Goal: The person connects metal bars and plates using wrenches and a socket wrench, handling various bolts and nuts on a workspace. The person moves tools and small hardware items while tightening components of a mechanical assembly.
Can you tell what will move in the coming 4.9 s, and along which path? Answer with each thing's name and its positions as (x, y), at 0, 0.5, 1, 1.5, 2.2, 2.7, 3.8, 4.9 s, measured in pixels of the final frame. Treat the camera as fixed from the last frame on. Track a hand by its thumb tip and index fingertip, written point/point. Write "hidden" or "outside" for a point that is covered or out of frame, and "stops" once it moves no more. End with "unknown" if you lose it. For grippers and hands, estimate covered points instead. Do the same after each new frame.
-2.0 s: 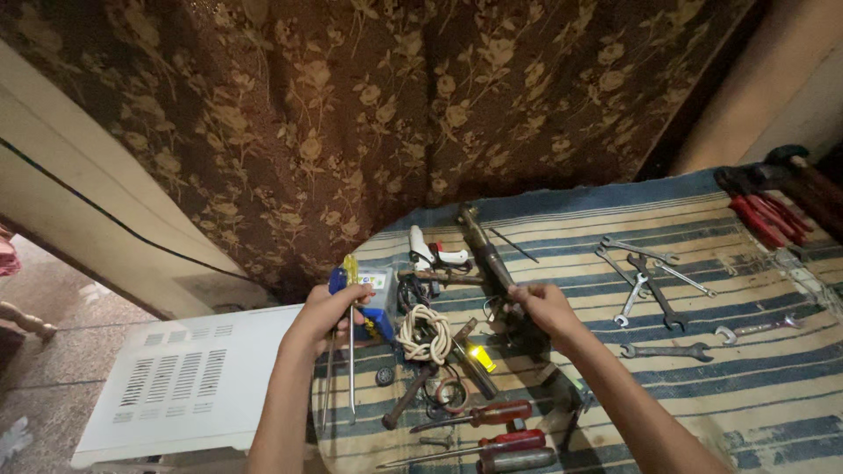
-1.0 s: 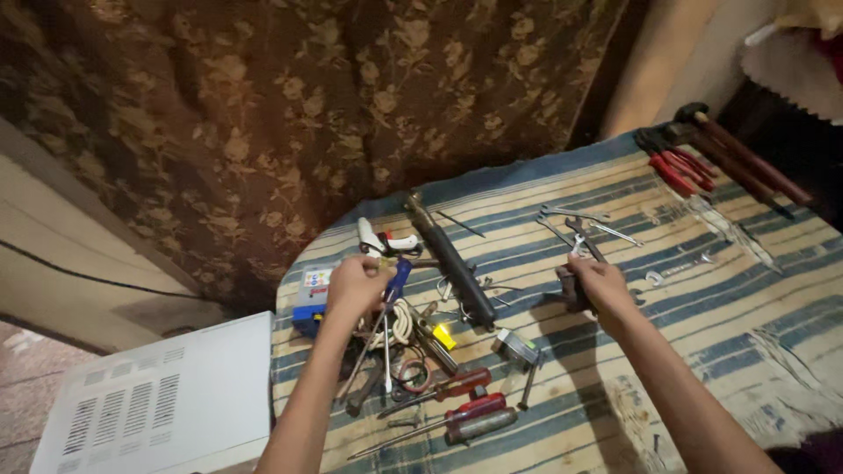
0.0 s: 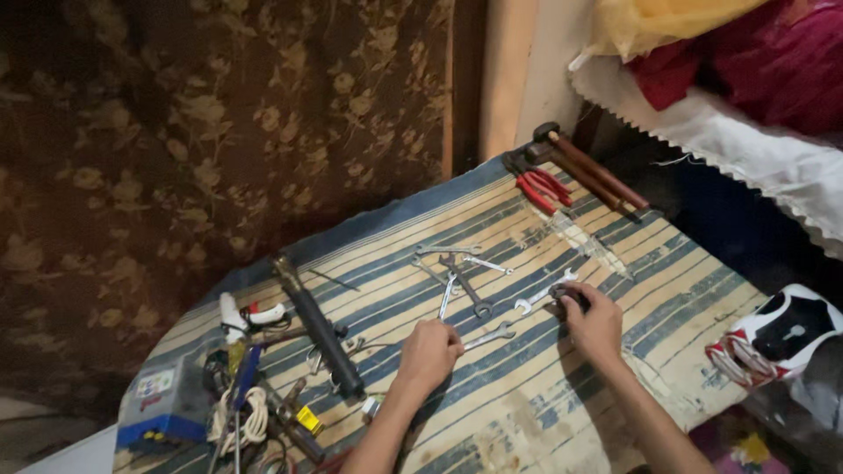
small dark rag: (566, 302) (570, 287) (543, 306) (543, 307) (534, 331) (515, 318) (583, 286) (537, 317)
left hand: (463, 347)/(458, 343) (531, 317)/(514, 305) (530, 314)/(514, 303) (522, 315)/(513, 303) (505, 311)/(510, 307) (490, 306)/(499, 293) (518, 301)/(509, 294) (512, 308)/(502, 305)
right hand: (565, 298)/(565, 286) (564, 288)/(556, 278) (541, 307)/(534, 296) (544, 306)/(538, 297) (535, 333)/(521, 315) (518, 320)/(512, 312) (598, 283)/(592, 267) (537, 316)/(529, 298)

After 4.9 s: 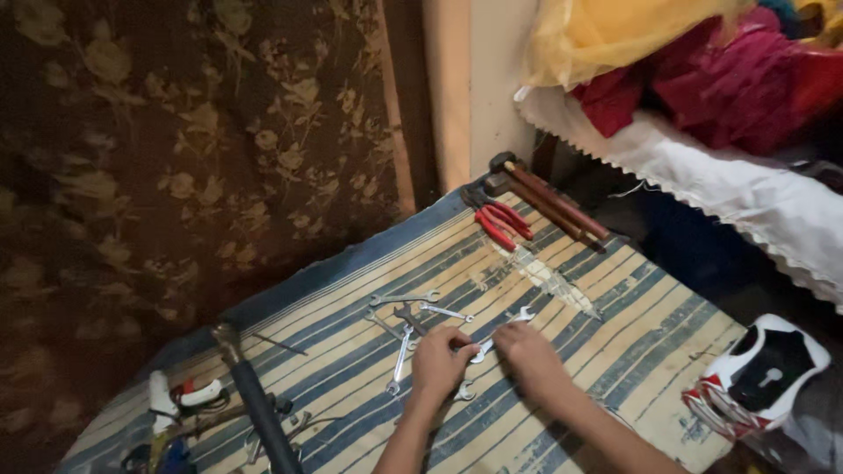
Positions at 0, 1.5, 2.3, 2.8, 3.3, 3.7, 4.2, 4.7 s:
small dark rag: (503, 355) (468, 383) (515, 326) (514, 323) (503, 337) (513, 322) (480, 346) (481, 337)
large shiny silver wrench: (501, 336) (493, 330) (503, 319) (502, 319) (498, 332) (494, 328) (504, 320) (504, 319)
left hand: (477, 347)/(467, 344) (447, 341)/(439, 307) (509, 339)/(495, 322) (481, 339)/(485, 333) (486, 344)/(473, 323) (485, 343)/(475, 332) (469, 328)/(465, 330) (471, 341)/(461, 320)
right hand: (503, 354)/(493, 335) (476, 388)/(456, 369) (523, 313)/(516, 301) (520, 324)/(511, 301) (508, 336)/(495, 314) (522, 329)/(509, 307) (486, 344)/(473, 320) (495, 322)/(485, 297)

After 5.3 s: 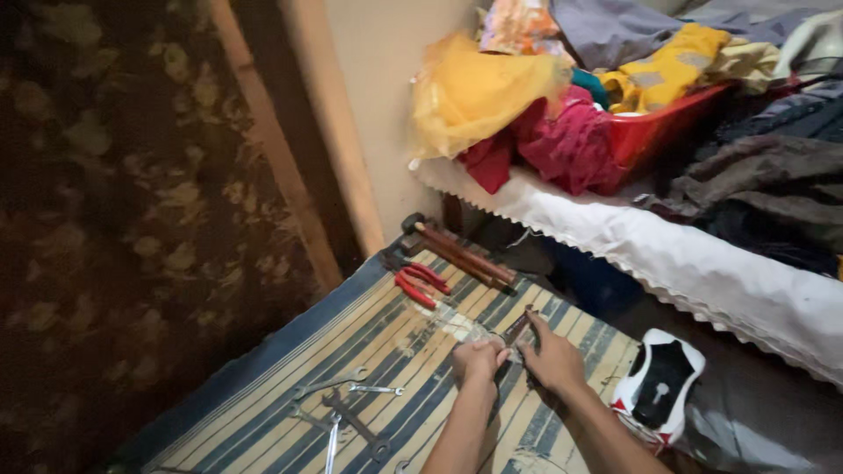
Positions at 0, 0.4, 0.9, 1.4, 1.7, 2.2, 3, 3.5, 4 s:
small dark rag: (531, 369) (522, 365) (520, 353) (516, 354) (447, 372) (393, 400) (424, 383) (429, 390) (417, 386)
large shiny silver wrench: (515, 330) (503, 313) (503, 305) stops
dark open-end wrench: (356, 424) (356, 424) (356, 424) (358, 417) (359, 413) (360, 407) (394, 409) (400, 412) (391, 413)
slim silver wrench: (332, 445) (332, 445) (332, 445) (332, 445) (332, 445) (337, 432) outside outside hidden
left hand: (501, 339)/(498, 339) (487, 326)/(472, 335) (490, 317)/(471, 322) (473, 314)/(460, 325) (405, 371)/(398, 381) (329, 424)/(323, 438) (389, 420)/(379, 408) stops
right hand: (525, 340)/(534, 313) (511, 333)/(513, 304) (514, 332)/(518, 299) (518, 319)/(521, 297) (437, 351)/(441, 346) (391, 415)/(391, 396) (436, 400)/(415, 377) (442, 391)/(426, 362) (431, 401)/(425, 370)

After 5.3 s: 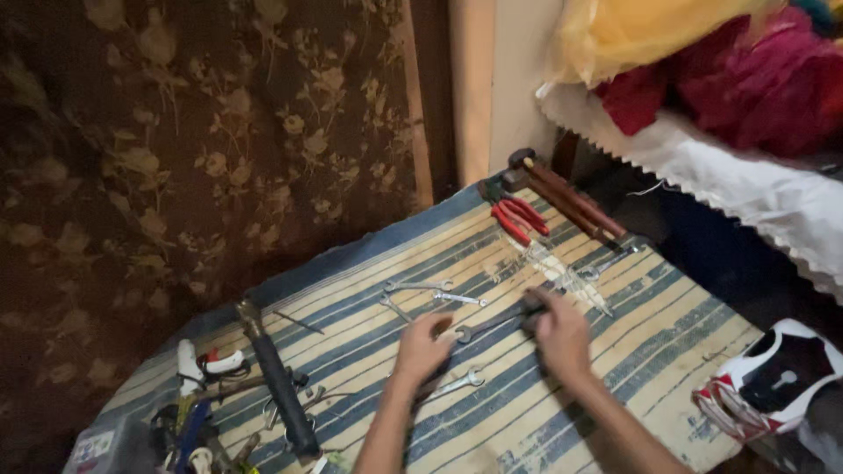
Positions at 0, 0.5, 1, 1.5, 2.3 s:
small dark rag: (535, 308) (545, 325) (548, 318) (493, 325) (508, 309)
dark open-end wrench: (495, 320) (499, 332) (493, 325) (480, 334) (481, 333)
left hand: (444, 340)/(453, 326) (481, 354)/(470, 347) (469, 337)/(461, 340) (429, 339)/(423, 331) (388, 331)/(388, 337)
right hand: (548, 316)/(535, 291) (561, 321)/(556, 307) (566, 315)/(560, 300) (501, 330)/(497, 301) (525, 333)/(509, 298)

